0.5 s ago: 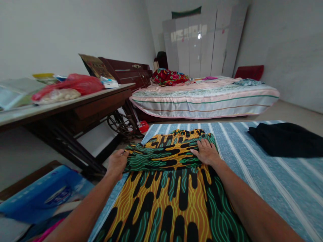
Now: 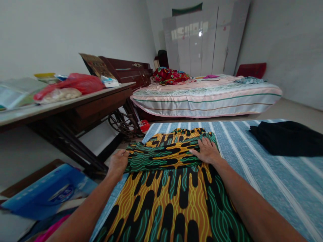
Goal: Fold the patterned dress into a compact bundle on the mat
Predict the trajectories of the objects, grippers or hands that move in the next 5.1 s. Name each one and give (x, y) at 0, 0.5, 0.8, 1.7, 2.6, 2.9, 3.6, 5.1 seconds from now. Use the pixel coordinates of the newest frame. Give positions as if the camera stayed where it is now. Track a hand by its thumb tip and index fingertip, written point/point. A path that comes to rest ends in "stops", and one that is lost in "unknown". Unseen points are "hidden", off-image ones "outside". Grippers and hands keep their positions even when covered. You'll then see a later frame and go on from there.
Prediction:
green, yellow and black patterned dress: (171, 185) (170, 185) (169, 188) (169, 189) (171, 180) (170, 182) (171, 191) (171, 202)
right hand: (190, 149)/(199, 140) (188, 152)/(189, 143) (187, 158)/(189, 156) (191, 163)/(190, 168) (196, 143)/(196, 140) (199, 142)/(196, 137) (203, 138)/(200, 134) outside/(225, 231)

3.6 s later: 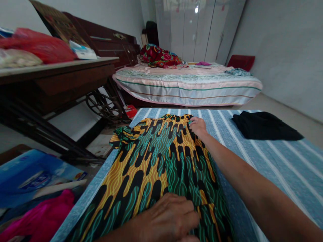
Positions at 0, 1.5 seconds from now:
green, yellow and black patterned dress: (157, 171) (158, 181)
left hand: outside/(190, 232) (168, 170)/(176, 160)
right hand: (190, 125)/(188, 121) (210, 212)/(203, 198)

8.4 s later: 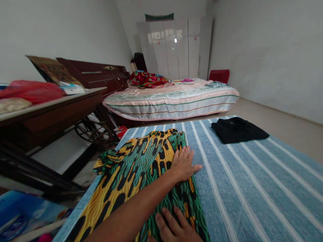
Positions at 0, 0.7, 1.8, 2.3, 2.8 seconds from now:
green, yellow and black patterned dress: (147, 180) (135, 208) (133, 238) outside outside
left hand: (202, 166)/(193, 152) (216, 206)/(205, 177) outside outside outside

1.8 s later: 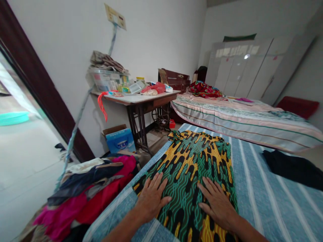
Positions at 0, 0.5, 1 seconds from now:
left hand: (170, 198)/(168, 181) (162, 197)/(162, 184) (154, 206)/(154, 191)
right hand: (200, 204)/(198, 185) (202, 203)/(199, 183) outside/(190, 206)

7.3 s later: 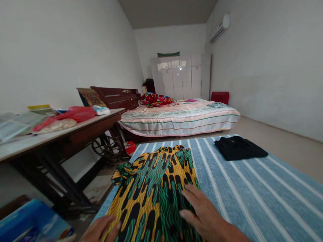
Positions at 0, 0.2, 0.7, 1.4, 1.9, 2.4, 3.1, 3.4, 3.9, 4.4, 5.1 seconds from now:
green, yellow and black patterned dress: (154, 194) (154, 194) (157, 178) stops
right hand: (181, 218)/(181, 195) (185, 198)/(185, 183) (182, 204)/(184, 192) (181, 207)/(183, 194) (179, 211)/(183, 194) (180, 212)/(183, 195) (181, 210)/(183, 195) (181, 208)/(182, 194) (182, 207)/(183, 193) (185, 205)/(183, 192) (185, 204)/(184, 191)

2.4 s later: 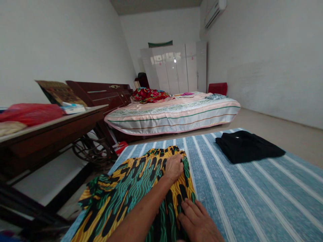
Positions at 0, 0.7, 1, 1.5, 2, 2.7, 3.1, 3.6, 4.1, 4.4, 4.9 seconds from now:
green, yellow and black patterned dress: (142, 195) (142, 195) (142, 195) (141, 195) (142, 195) (143, 197) (143, 197) (141, 196) (153, 201) (156, 202) (153, 202)
left hand: (180, 164)/(183, 162) (179, 167)/(181, 167) (178, 167)/(179, 168) (178, 162)/(177, 163) (180, 150)/(180, 148) (182, 159)/(185, 154) (184, 169)/(189, 166) (179, 150)/(181, 150) (176, 151)/(179, 148) (179, 144)/(177, 140) (178, 145)/(179, 144)

